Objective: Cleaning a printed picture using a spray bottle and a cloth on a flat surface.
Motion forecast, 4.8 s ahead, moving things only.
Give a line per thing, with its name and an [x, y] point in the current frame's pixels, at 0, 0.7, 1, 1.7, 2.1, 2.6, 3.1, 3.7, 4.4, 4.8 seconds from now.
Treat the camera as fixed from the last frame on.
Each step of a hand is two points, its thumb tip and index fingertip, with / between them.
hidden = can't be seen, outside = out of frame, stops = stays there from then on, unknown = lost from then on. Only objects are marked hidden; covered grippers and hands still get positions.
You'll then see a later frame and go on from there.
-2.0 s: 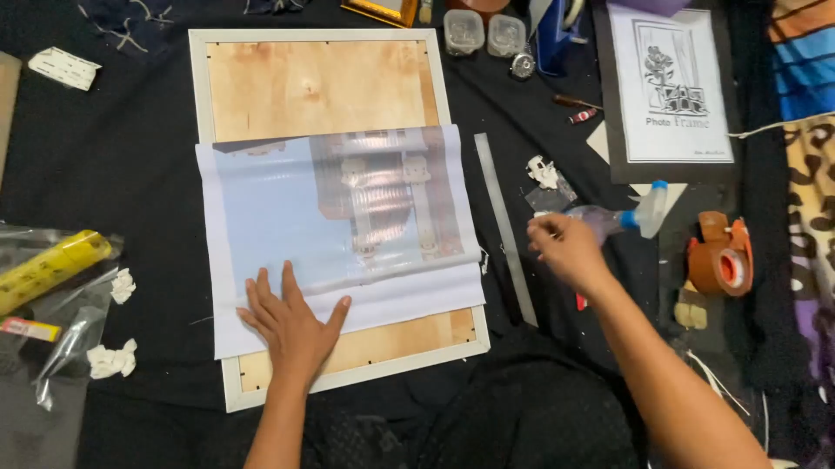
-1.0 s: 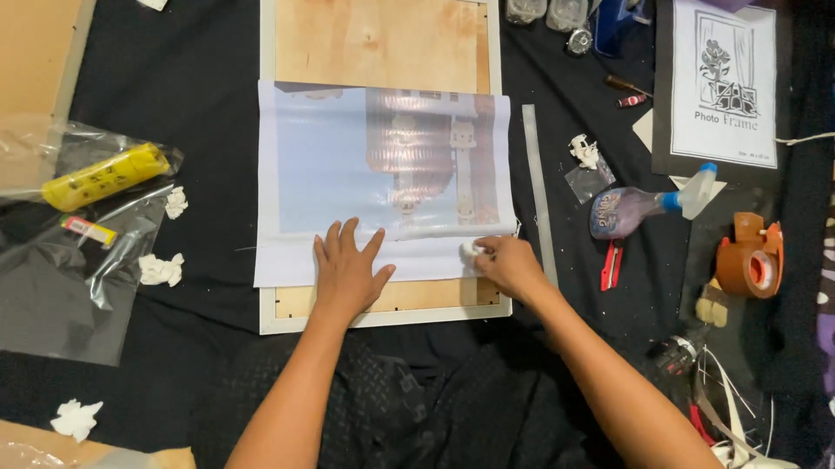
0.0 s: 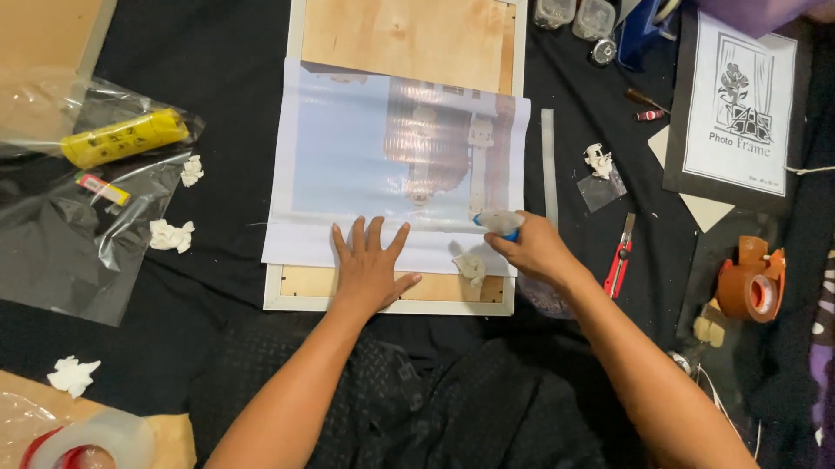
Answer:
clear spray bottle with blue nozzle: [528, 261] [453, 247] [540, 255] [629, 264] [624, 267] [622, 241] stops
crumpled white tissue: [470, 267] [470, 267] [470, 267] [470, 267] [470, 267] [470, 267] [480, 230] [458, 220] [481, 212] [489, 218]
left hand: [417, 278]/[404, 229] [296, 221]/[257, 196] [305, 215]/[259, 195] [367, 217]/[340, 193] [395, 255]/[389, 223] [399, 266]/[387, 233] [384, 254]/[379, 227] [381, 255]/[379, 229] [403, 258]/[398, 218] [401, 261]/[395, 225]
right hand: [486, 238]/[501, 231] [412, 224]/[429, 216] [503, 227]/[521, 220] [635, 240]/[645, 247] [640, 262]/[646, 273] [555, 281]/[577, 267] [477, 239]/[478, 235] [452, 234]/[456, 223] [479, 222]/[483, 214] [488, 227]/[489, 223]

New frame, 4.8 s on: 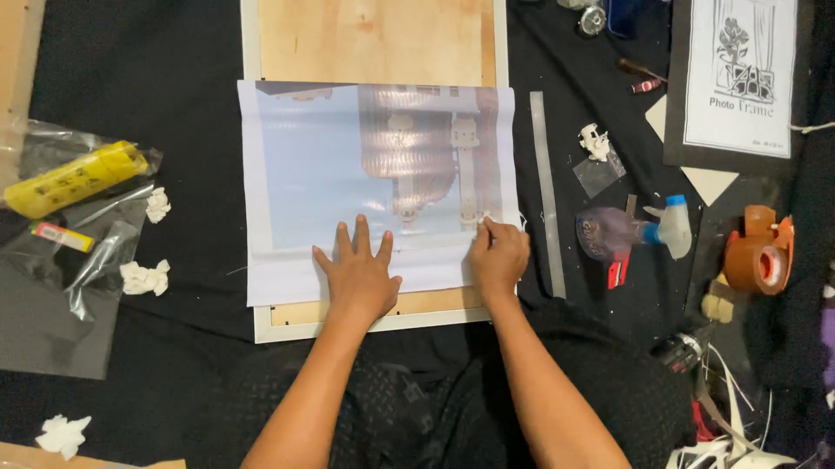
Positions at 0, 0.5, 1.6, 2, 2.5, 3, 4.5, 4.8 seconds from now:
crumpled white tissue: [484, 218] [490, 213] [445, 212] [428, 211] [449, 203] [333, 240] [294, 252] [304, 235]
left hand: [395, 280]/[385, 241] [398, 280]/[386, 239] [398, 283]/[388, 239] [347, 244]/[320, 202] [287, 238]/[240, 218] [293, 262]/[280, 212] [295, 272]/[278, 215] [290, 266]/[279, 213]
right hand: [484, 228]/[485, 223] [485, 223]/[487, 220] [445, 217]/[445, 221] [429, 220]/[430, 219] [451, 214]/[452, 209] [341, 257]/[337, 253] [301, 257]/[296, 260] [310, 249]/[303, 244]

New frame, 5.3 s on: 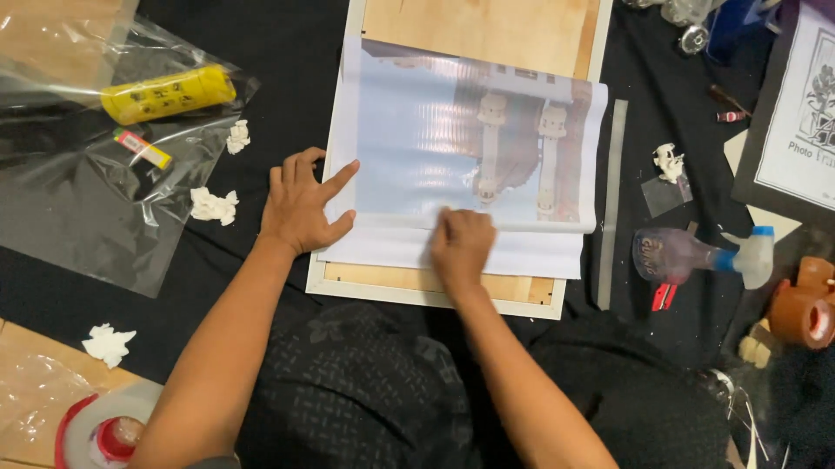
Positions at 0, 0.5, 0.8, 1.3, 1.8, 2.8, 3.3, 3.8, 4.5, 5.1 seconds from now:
crumpled white tissue: [442, 212] [409, 219] [513, 242] [528, 220] [506, 200] hidden hidden hidden [542, 213] [468, 209]
left hand: [352, 216]/[357, 165] [351, 215]/[359, 165] [350, 215]/[358, 164] [489, 284]/[460, 221] [468, 289]/[445, 220] [383, 181]/[312, 171] [375, 158]/[323, 181] [373, 156]/[321, 182] [494, 280]/[481, 221] [488, 280]/[476, 229]
right hand: [442, 219]/[440, 222] [410, 229]/[407, 227] [521, 235]/[520, 232] [531, 225]/[535, 216] [506, 211]/[510, 211] [589, 218]/[588, 221] [568, 213]/[575, 226] [576, 214]/[579, 222] [546, 216]/[549, 212] [477, 220]/[467, 213]

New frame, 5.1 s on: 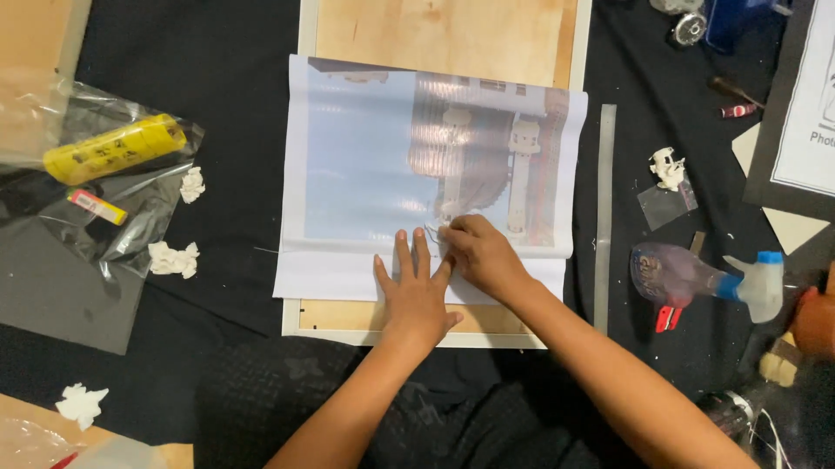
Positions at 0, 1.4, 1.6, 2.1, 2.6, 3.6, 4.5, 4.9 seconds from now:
crumpled white tissue: [444, 234] [433, 207] [438, 216] [486, 236] [488, 237] [438, 222] [428, 219] [433, 210]
left hand: [460, 318]/[446, 261] [451, 319]/[442, 262] [454, 317]/[441, 263] [458, 258]/[420, 200] [457, 254]/[424, 209] [458, 291]/[433, 244] [454, 291]/[428, 249] [455, 293]/[432, 243]
right hand: [453, 246]/[442, 239] [442, 221]/[432, 210] [445, 226]/[440, 216] [483, 256]/[487, 231] [490, 261]/[487, 236] [442, 224]/[441, 214] [433, 215]/[433, 211] [439, 203]/[439, 197]

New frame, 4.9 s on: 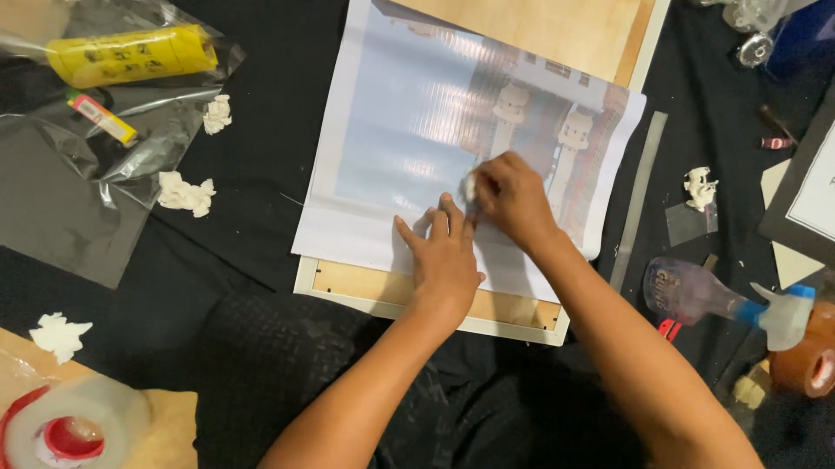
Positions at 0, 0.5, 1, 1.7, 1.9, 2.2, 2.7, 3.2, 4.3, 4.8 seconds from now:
crumpled white tissue: [470, 188] [489, 206] [338, 177] [352, 208] [477, 241] [427, 210] [555, 234] [524, 220] [375, 151] [571, 186]
left hand: [481, 277]/[465, 222] [323, 175]/[294, 150] [327, 191]/[333, 168] [327, 189]/[333, 166] [324, 190]/[332, 168] [325, 188]/[332, 166] [326, 190]/[332, 169] [327, 191]/[333, 170] [323, 189]/[331, 166] [321, 188]/[330, 166]
right hand: [478, 181]/[479, 175] [495, 215]/[500, 206] [342, 189]/[339, 186] [363, 209]/[360, 204] [494, 237]/[489, 234] [441, 205]/[435, 203] [567, 245]/[565, 238] [530, 223]/[527, 221] [381, 169]/[377, 175] [565, 197]/[565, 198]

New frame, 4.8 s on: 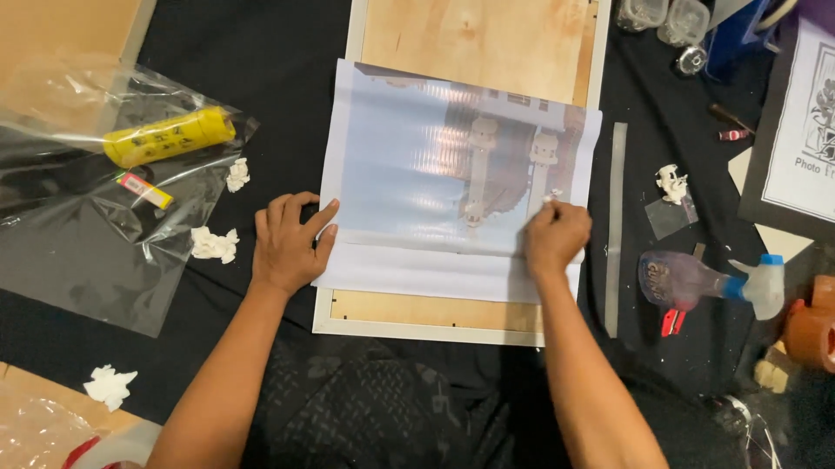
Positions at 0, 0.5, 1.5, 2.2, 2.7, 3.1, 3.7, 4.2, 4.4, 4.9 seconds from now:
crumpled white tissue: [553, 198] [478, 185] [629, 243] [619, 324] [630, 230] [688, 232] [550, 251] [540, 210] [554, 223] [548, 309]
left hand: [332, 226]/[338, 206] [334, 227]/[339, 209] [336, 229]/[338, 211] [546, 299]/[533, 286] [528, 279]/[526, 248] [497, 260]/[508, 256] [534, 305]/[527, 256] [533, 303]/[519, 259] [537, 302]/[522, 256] [444, 218]/[439, 201]
right hand: [550, 208]/[550, 209] [478, 194]/[474, 196] [600, 224]/[590, 216] [540, 299]/[537, 290] [584, 238]/[584, 230] [629, 231]/[631, 219] [525, 258]/[526, 256] [527, 225]/[528, 227] [544, 225]/[544, 225] [694, 275]/[740, 305]

